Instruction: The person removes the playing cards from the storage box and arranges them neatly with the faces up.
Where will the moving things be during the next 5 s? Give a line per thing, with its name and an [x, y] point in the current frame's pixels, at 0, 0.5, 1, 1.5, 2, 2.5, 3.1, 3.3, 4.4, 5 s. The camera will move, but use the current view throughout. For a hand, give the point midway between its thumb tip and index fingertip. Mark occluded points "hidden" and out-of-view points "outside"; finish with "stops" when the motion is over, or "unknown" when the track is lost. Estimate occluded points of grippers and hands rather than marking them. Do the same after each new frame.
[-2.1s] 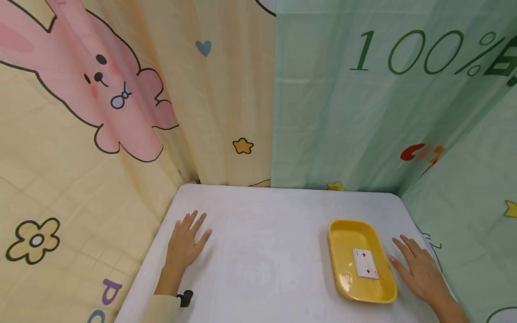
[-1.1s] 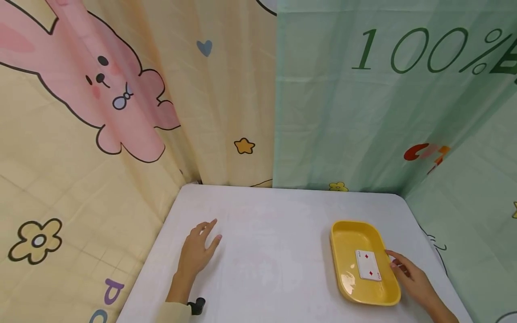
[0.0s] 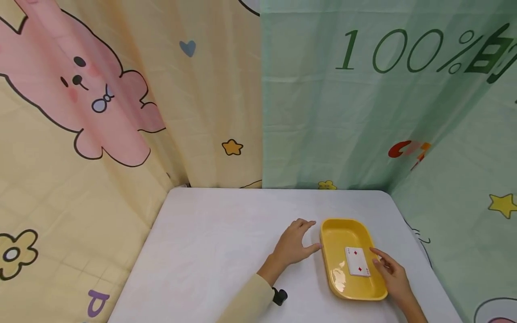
two of diamonds card: [358, 261] [358, 261] [358, 262] [358, 260] [354, 254] [321, 232] [299, 235] stops
left hand: [319, 235] [356, 250] [357, 264] [356, 264] [353, 256] [320, 235] [298, 237] [299, 238] [302, 233] [333, 224]

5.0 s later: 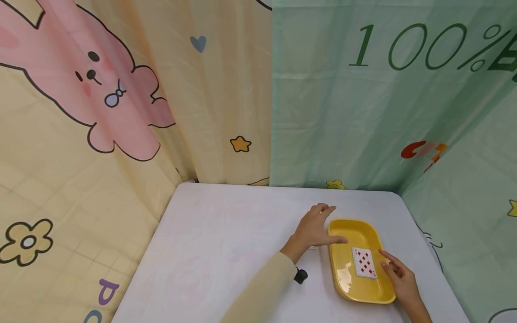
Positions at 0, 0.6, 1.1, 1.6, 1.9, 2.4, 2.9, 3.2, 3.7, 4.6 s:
eight of diamonds card: [364, 263] [364, 263] [365, 263] [365, 263] [364, 263] [368, 257] [356, 245] [340, 235] [296, 225] [289, 234]
left hand: [341, 225] [362, 243] [362, 258] [363, 268] [363, 267] [366, 261] [355, 248] [337, 238] [295, 228] [287, 236]

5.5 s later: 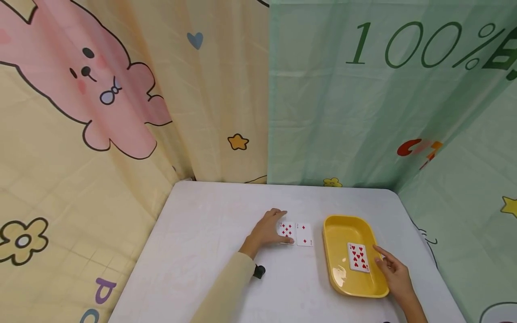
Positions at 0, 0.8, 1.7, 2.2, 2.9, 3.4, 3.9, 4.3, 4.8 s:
eight of hearts card: [359, 257] [359, 257] [359, 257] [360, 258] [362, 257] [357, 248] [342, 241] [323, 232] [291, 222]
left hand: [289, 228] [324, 219] [367, 251] [358, 261] [360, 260] [356, 250] [341, 241] [321, 233] [290, 222]

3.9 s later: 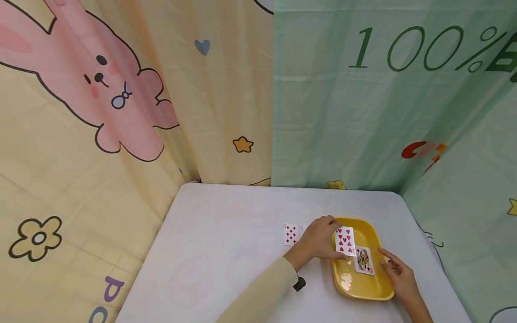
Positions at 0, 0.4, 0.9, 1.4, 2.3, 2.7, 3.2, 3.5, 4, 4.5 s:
eight of hearts card: [345, 241] [326, 233] [294, 222] [275, 224] [273, 232] stops
left hand: [344, 243] [325, 234] [293, 223] [274, 225] [272, 234] [272, 232] [272, 230] [278, 226] [300, 219] [327, 225]

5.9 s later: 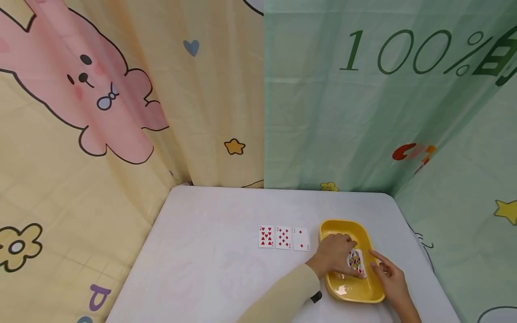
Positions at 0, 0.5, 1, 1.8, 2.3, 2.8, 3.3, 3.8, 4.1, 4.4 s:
queen of diamonds card: [356, 263] [357, 262] [358, 262] [353, 255] [327, 235] [286, 226] [262, 224] [247, 233] stops
left hand: [360, 262] [355, 269] [354, 267] [350, 256] [325, 236] [284, 226] [260, 225] [245, 233] stops

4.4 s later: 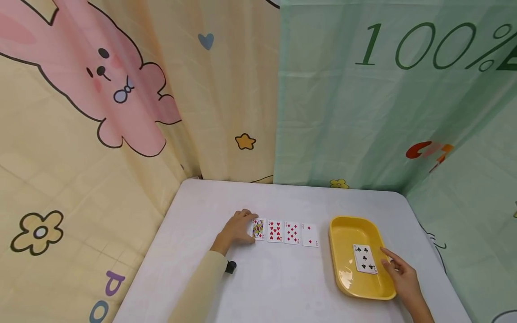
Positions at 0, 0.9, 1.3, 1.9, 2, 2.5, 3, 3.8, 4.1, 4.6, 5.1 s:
five of clubs card: [365, 258] [365, 258] [365, 258] [365, 258] [365, 258] [365, 258] [365, 260] [365, 261] [366, 260] [362, 254] [335, 235]
left hand: [254, 229] [267, 220] [286, 216] [338, 225] [345, 228] [366, 243] [364, 259] [364, 266] [366, 265] [362, 256] [334, 236]

